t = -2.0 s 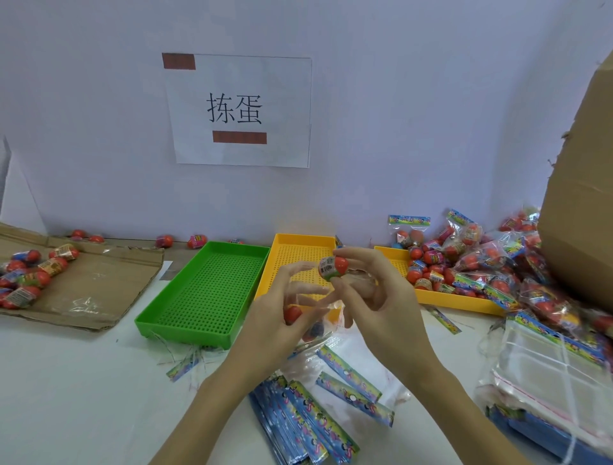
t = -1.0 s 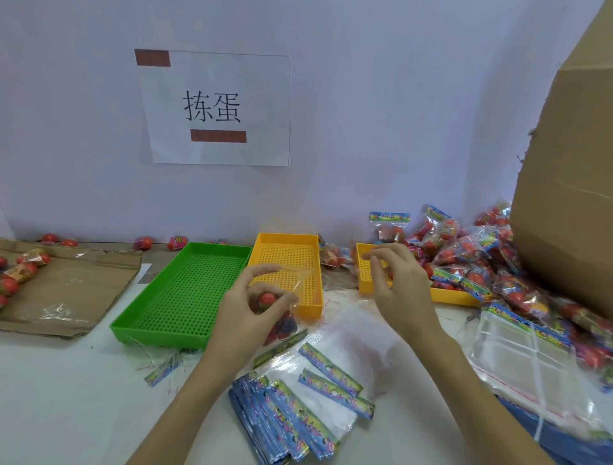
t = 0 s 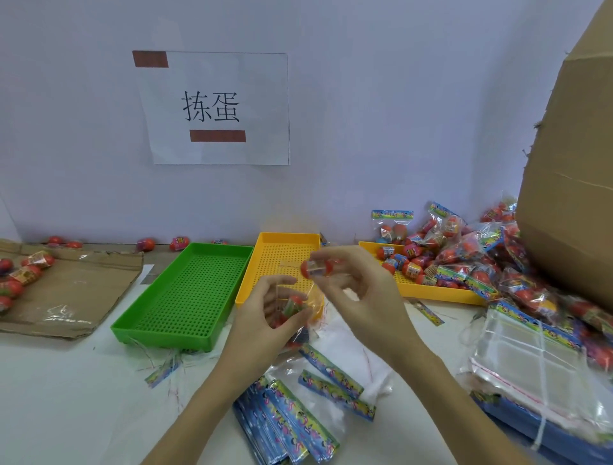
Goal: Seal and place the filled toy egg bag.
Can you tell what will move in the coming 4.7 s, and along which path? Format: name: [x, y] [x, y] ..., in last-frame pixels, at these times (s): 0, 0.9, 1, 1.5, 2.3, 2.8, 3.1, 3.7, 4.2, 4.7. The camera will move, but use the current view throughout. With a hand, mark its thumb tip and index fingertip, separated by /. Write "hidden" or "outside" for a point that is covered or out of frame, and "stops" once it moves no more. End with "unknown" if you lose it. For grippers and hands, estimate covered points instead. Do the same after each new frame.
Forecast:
clear bag of toy eggs with blue header: [296, 318] [299, 337] [299, 338] [295, 342] [295, 332] [298, 325] [301, 314] [303, 330] [307, 344] [313, 346]
red toy egg with green wrapper: [291, 307] hidden hidden hidden hidden hidden [311, 292] [319, 320] [323, 326] [327, 333]
red toy egg with orange wrapper: [318, 268] [293, 304] [293, 306] [290, 310] [296, 317] [297, 313] [287, 303] [293, 321] [303, 333] [306, 337]
left hand: [313, 312]/[296, 284] [316, 316]/[310, 281] [318, 317]/[311, 284] [314, 313]/[315, 278] [314, 325]/[321, 288] [313, 320]/[314, 288] [299, 298]/[292, 276] [284, 288]/[286, 286] [294, 292]/[298, 294] [300, 303]/[310, 299]
right hand: [317, 277]/[314, 257] [318, 304]/[308, 301] [321, 313]/[306, 317] [300, 309]/[295, 316] [303, 312]/[294, 331] [319, 290]/[314, 300] [315, 291]/[319, 280] [328, 283]/[325, 293] [303, 294]/[302, 284] [313, 297]/[313, 290]

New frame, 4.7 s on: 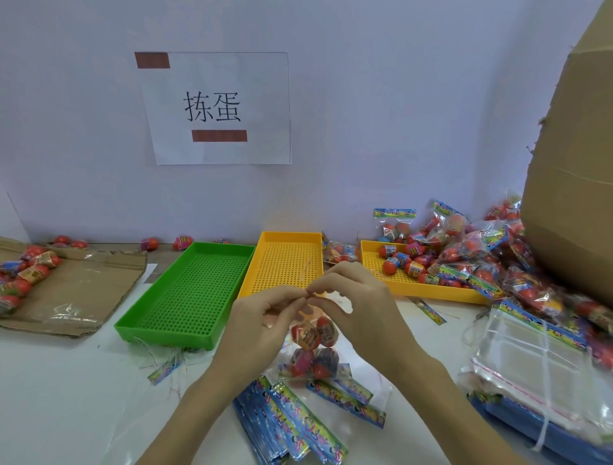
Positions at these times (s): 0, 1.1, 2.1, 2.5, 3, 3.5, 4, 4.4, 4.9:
clear bag of toy eggs with blue header: [313, 345] [321, 357] [300, 322] stops
red toy egg with green wrapper: [327, 332] [336, 342] [311, 306] [312, 314] [316, 316] [322, 311] [322, 311] [321, 317] [317, 312]
red toy egg with orange wrapper: [306, 336] [314, 344] [290, 316] [289, 319] [293, 316] stops
left hand: [300, 301]/[310, 298] [306, 309]/[315, 307] [277, 285]/[286, 287] [277, 285]/[286, 284] [284, 299]/[287, 296] [281, 299]/[282, 289] [279, 300]/[282, 285] [275, 306]/[283, 298] [283, 303]/[281, 291]
right hand: [313, 296]/[313, 289] [316, 295]/[318, 294] [345, 294]/[338, 296] [326, 286]/[315, 286] [328, 295]/[326, 296] [336, 291]/[331, 284] [339, 292]/[332, 281] [341, 299]/[333, 295] [327, 298]/[326, 294]

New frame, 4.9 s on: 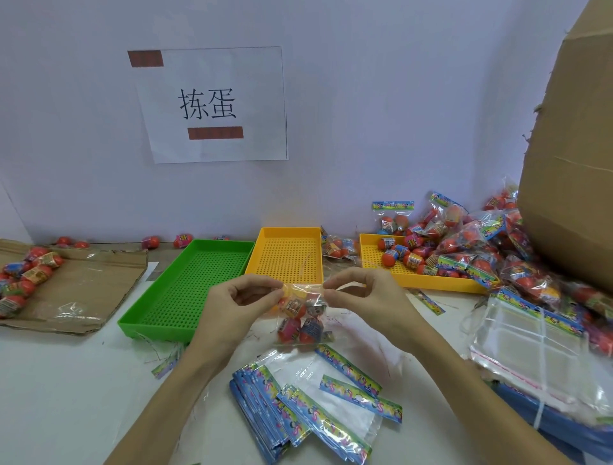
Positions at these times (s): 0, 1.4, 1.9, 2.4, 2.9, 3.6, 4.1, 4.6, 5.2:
clear bag of toy eggs with blue header: [303, 317] [317, 307] [319, 304] [320, 307] [307, 274] [296, 292] [296, 296] [300, 296] [299, 277]
red toy egg with green wrapper: [315, 305] [299, 298] [302, 296] [301, 295] [285, 283] [313, 309] [320, 312] [321, 316] [316, 308]
red toy egg with orange wrapper: [293, 307] [307, 319] [308, 317] [307, 320] [303, 295] [314, 284] [322, 286] [321, 293] [326, 294]
left hand: [282, 296]/[280, 285] [294, 286]/[293, 280] [299, 287]/[299, 286] [294, 283]/[298, 285] [276, 277]/[278, 275] [279, 277]/[273, 286] [275, 270]/[285, 267] [277, 267]/[286, 262] [276, 258]/[301, 286]
right hand: [325, 291]/[325, 286] [328, 277]/[327, 278] [332, 272]/[329, 275] [333, 267]/[332, 269] [325, 265]/[324, 253] [326, 269]/[320, 270] [333, 275]/[326, 275] [328, 277]/[325, 275] [310, 277]/[316, 278]

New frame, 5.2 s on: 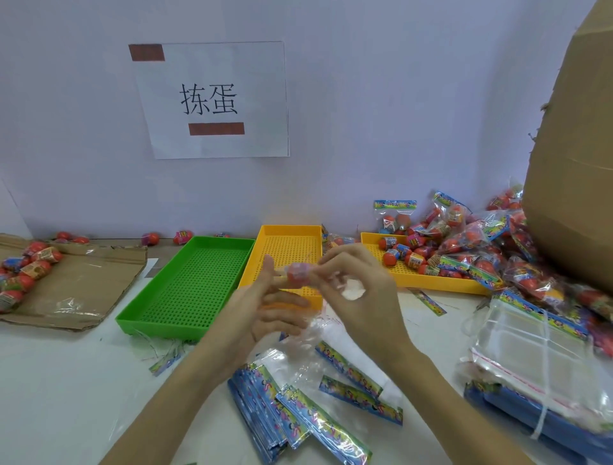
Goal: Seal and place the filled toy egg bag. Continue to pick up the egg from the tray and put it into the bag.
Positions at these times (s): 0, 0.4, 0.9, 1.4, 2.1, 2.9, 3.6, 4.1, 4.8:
clear bag of toy eggs with blue header: [299, 276] [292, 284] [324, 275] [440, 214] [400, 242] stops
red toy egg with green wrapper: [316, 307] [313, 302] [310, 296] hidden hidden hidden hidden hidden hidden
clear plastic bag with blue header: hidden [360, 389] [360, 389] [360, 389] [333, 348] [289, 281] [313, 333] [324, 323] [318, 304]
left hand: [276, 257]/[301, 285] [286, 278]/[294, 284] [295, 295]/[293, 281] [336, 380]/[348, 337] [320, 327]/[320, 333] [251, 257]/[265, 261] [316, 314]/[303, 285] [312, 303]/[310, 285] [310, 281]/[275, 243]
right hand: [310, 276]/[316, 277] [302, 278]/[311, 257] [330, 265]/[331, 282] [413, 246]/[427, 234] [338, 299]/[341, 294] [335, 268]/[326, 285] [340, 287]/[333, 281] [357, 264]/[359, 308] [326, 285]/[320, 290]

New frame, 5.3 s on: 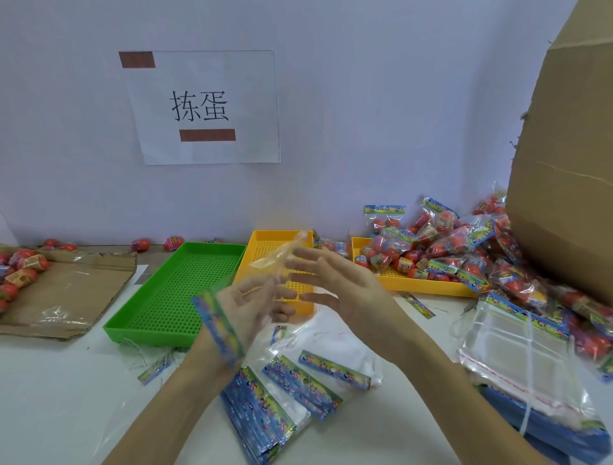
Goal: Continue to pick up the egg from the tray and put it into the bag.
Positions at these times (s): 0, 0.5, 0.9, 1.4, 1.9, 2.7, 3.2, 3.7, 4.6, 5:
clear plastic bag with blue header: [257, 297] [265, 308] [270, 325] [283, 329] [285, 325] [286, 325] [284, 329] [288, 336] [282, 322] [283, 321]
left hand: [274, 283]/[284, 285] [287, 290]/[300, 298] [285, 275]/[316, 292] [308, 316]/[288, 304] [293, 319]/[292, 297] [300, 338]/[296, 289] [298, 348]/[299, 300] [323, 367]/[320, 291] [296, 316]/[296, 311] [303, 320]/[302, 315]
right hand: [314, 262]/[294, 254] [307, 272]/[307, 256] [314, 284]/[307, 282] [331, 260]/[312, 298] [286, 314]/[299, 310] [307, 309]/[307, 305] [315, 300]/[304, 306] [307, 323]/[293, 317] [394, 269]/[397, 269] [403, 270]/[409, 272]

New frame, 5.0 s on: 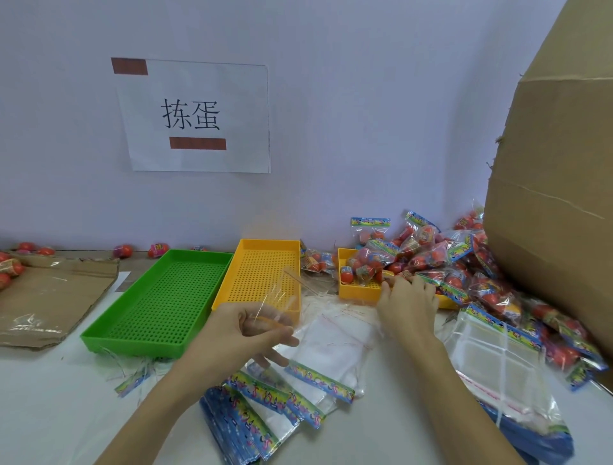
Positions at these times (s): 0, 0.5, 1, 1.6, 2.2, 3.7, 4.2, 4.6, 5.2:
clear plastic bag with blue header: [268, 331] [270, 330] [269, 341] [269, 344] [256, 334] [267, 337] [268, 339] [268, 339] [265, 349]
red toy egg with grey-green wrapper: hidden [313, 268] [271, 308] [252, 320] [246, 345] hidden hidden hidden hidden
red toy egg with blue wrapper: [347, 275] [347, 275] [347, 275] [347, 275] hidden [286, 294] [292, 299] [280, 308] hidden
left hand: [288, 330]/[287, 325] [288, 327]/[285, 315] [288, 317]/[285, 293] [276, 326]/[279, 315] [271, 303]/[268, 302] [292, 320]/[278, 298] [299, 328]/[282, 299] [298, 322]/[284, 296] [292, 318]/[282, 308]
right hand: [387, 281]/[393, 283] [310, 274]/[312, 254] [287, 303]/[272, 290] [263, 316]/[254, 326] [340, 275]/[338, 272] [285, 307]/[287, 284] [293, 313]/[287, 291] [284, 304]/[288, 300] [265, 353]/[263, 320]

